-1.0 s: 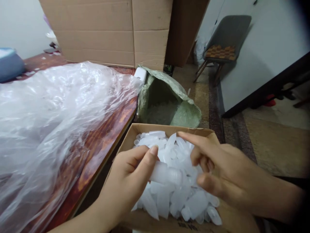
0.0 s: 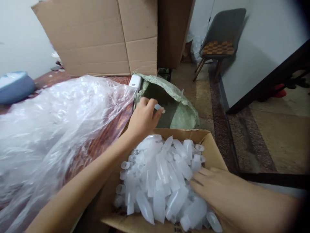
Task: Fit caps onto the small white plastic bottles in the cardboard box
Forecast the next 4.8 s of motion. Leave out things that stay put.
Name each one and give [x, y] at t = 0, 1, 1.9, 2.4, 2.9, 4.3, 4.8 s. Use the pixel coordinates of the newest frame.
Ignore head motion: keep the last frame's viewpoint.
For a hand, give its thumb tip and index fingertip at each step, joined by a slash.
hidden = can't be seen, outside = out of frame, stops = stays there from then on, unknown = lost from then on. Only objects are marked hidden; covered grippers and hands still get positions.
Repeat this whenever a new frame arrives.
small white plastic bottle: hidden [150, 146] [148, 153] [144, 147] [146, 153] [163, 163] [162, 163]
translucent plastic cap: hidden hidden [169, 159] [160, 171] [157, 178] hidden hidden
translucent plastic cap: hidden hidden hidden hidden hidden [186, 167] [173, 163]
left hand: [160, 111]/[156, 107] [152, 151]/[152, 134] [151, 159]/[149, 166] [145, 149]/[151, 156] [150, 158]/[148, 163] [155, 167]/[160, 157] [156, 169]/[158, 163]
right hand: [214, 198]/[196, 191] [200, 205]/[196, 206] [167, 156]/[164, 151] [164, 182]/[159, 171] unknown

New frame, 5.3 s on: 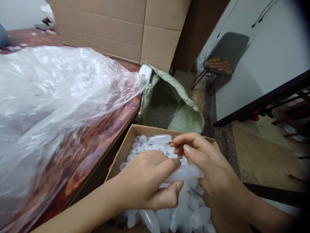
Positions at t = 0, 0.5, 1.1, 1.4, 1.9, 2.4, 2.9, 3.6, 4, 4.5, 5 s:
small white plastic bottle: [181, 174] [160, 176] [171, 172] [168, 164] [167, 164] [177, 104] hidden hidden hidden hidden hidden
translucent plastic cap: [198, 172] [195, 173] [191, 173] [185, 166] [184, 166] hidden hidden hidden hidden hidden hidden
small white plastic bottle: hidden hidden hidden hidden hidden hidden hidden hidden hidden [154, 137] [168, 139]
handful of translucent caps: hidden hidden hidden hidden hidden hidden hidden hidden [162, 147] [187, 151] [197, 155]
left hand: [178, 184]/[177, 175] [177, 184]/[173, 191] [171, 172]/[167, 181] [165, 164]/[158, 174] [164, 160]/[155, 172] [157, 135]/[156, 125] [161, 139]/[160, 138] [138, 141]/[147, 128] [140, 153]/[151, 125] [160, 143]/[157, 137] [179, 128]/[161, 134]
right hand: [182, 145]/[174, 145] [185, 193]/[177, 183] [195, 185]/[184, 169] [203, 209]/[181, 159] [179, 180]/[176, 160] [183, 127]/[188, 112] [176, 151]/[174, 154] [150, 167]/[142, 148] [159, 155]/[150, 153] [174, 155]/[169, 150] [179, 154]/[170, 130]

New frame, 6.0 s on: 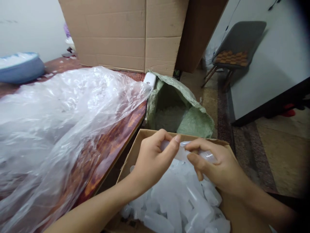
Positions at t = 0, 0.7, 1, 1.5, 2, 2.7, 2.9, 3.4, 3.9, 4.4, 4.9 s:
small white plastic bottle: [173, 149] [167, 148] [174, 155] [175, 106] hidden hidden hidden hidden hidden hidden hidden
handful of translucent caps: [207, 156] [200, 167] [204, 178] [219, 147] [229, 169] [232, 176] [237, 165] [224, 167] [224, 175] [224, 184] [224, 195]
small white plastic bottle: hidden hidden hidden hidden hidden hidden hidden [187, 179] [192, 191] [190, 194] [193, 195]
translucent plastic cap: [186, 153] [184, 154] [187, 161] hidden hidden hidden hidden hidden hidden hidden hidden
left hand: [178, 136]/[171, 150] [163, 135]/[156, 145] [174, 137]/[166, 153] [182, 108]/[176, 99] [185, 192]/[177, 181] [216, 200]/[200, 180] [212, 201]/[205, 184] [199, 182]/[190, 184] [187, 180]/[195, 173] [184, 177]/[195, 169] [182, 191]/[202, 172]
right hand: [188, 155]/[187, 154] [187, 162]/[177, 148] [187, 164]/[183, 157] [208, 120]/[199, 134] [213, 143]/[212, 157] [206, 169]/[211, 174] [214, 154]/[207, 162] [211, 164]/[208, 162] unknown

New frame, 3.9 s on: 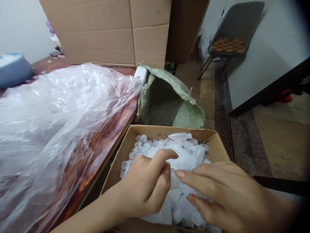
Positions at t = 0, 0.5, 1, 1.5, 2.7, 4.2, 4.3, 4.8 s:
handful of translucent caps: [205, 161] [204, 170] [202, 180] [209, 181] [215, 147] hidden hidden [235, 173]
small white plastic bottle: [172, 179] [172, 182] [173, 182] [169, 185] hidden hidden hidden hidden
small white plastic bottle: hidden hidden hidden hidden [163, 160] [202, 208] [206, 212] [179, 102]
translucent plastic cap: hidden hidden hidden hidden [204, 138] [220, 217] [221, 218] [190, 101]
left hand: [168, 169]/[178, 162] [167, 166]/[179, 158] [163, 179]/[181, 160] [158, 175]/[179, 158] [164, 164]/[161, 160] [199, 178]/[177, 203] [203, 176]/[183, 203] [178, 111]/[173, 99]

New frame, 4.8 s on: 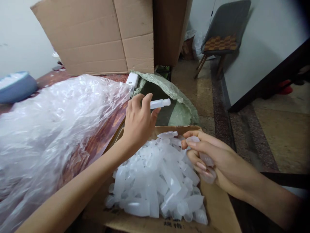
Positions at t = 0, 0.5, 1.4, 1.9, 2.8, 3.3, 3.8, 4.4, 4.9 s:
handful of translucent caps: [204, 163] [220, 151] hidden hidden [253, 169] hidden hidden [226, 164] hidden
small white plastic bottle: hidden [173, 144] [189, 172] [195, 181] hidden hidden hidden hidden hidden
small white plastic bottle: hidden hidden hidden hidden hidden [195, 173] [195, 183] [181, 114] hidden
translucent plastic cap: hidden [207, 146] [207, 174] [214, 187] hidden hidden hidden hidden hidden
translucent plastic cap: hidden hidden hidden hidden hidden [216, 176] [210, 188] [189, 113] hidden
left hand: [157, 112]/[153, 101] [173, 147]/[171, 143] [192, 147]/[182, 173] [199, 153]/[182, 177] [182, 147]/[178, 146] [200, 153]/[187, 178] [195, 157]/[175, 180] [180, 122]/[176, 119] [174, 156]/[184, 153]
right hand: [188, 138]/[184, 144] [207, 148]/[201, 139] [214, 191]/[202, 171] [213, 203]/[205, 182] [244, 144]/[225, 149] [212, 184]/[202, 167] [228, 208]/[196, 169] [210, 125]/[201, 151] [217, 144]/[210, 143]

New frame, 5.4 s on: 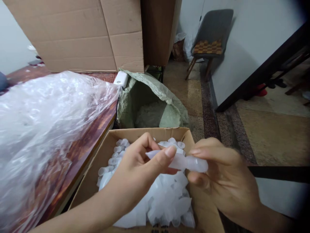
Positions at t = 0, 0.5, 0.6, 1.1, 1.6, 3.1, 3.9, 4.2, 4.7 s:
small white plastic bottle: [170, 160] [159, 175] [153, 173] [152, 167] hidden [117, 183] hidden hidden hidden
translucent plastic cap: [199, 165] [177, 177] [171, 175] [171, 165] hidden [136, 184] hidden hidden hidden
left hand: [173, 146]/[157, 157] [161, 148]/[153, 177] [157, 149]/[145, 178] [148, 138]/[144, 159] [131, 172]/[130, 168] [111, 156]/[104, 186] [119, 171]/[117, 165] [117, 173]/[126, 165] [120, 159]/[116, 158]
right hand: [192, 177]/[197, 159] [182, 212]/[172, 173] [181, 216]/[166, 166] [156, 160]/[165, 167] unknown

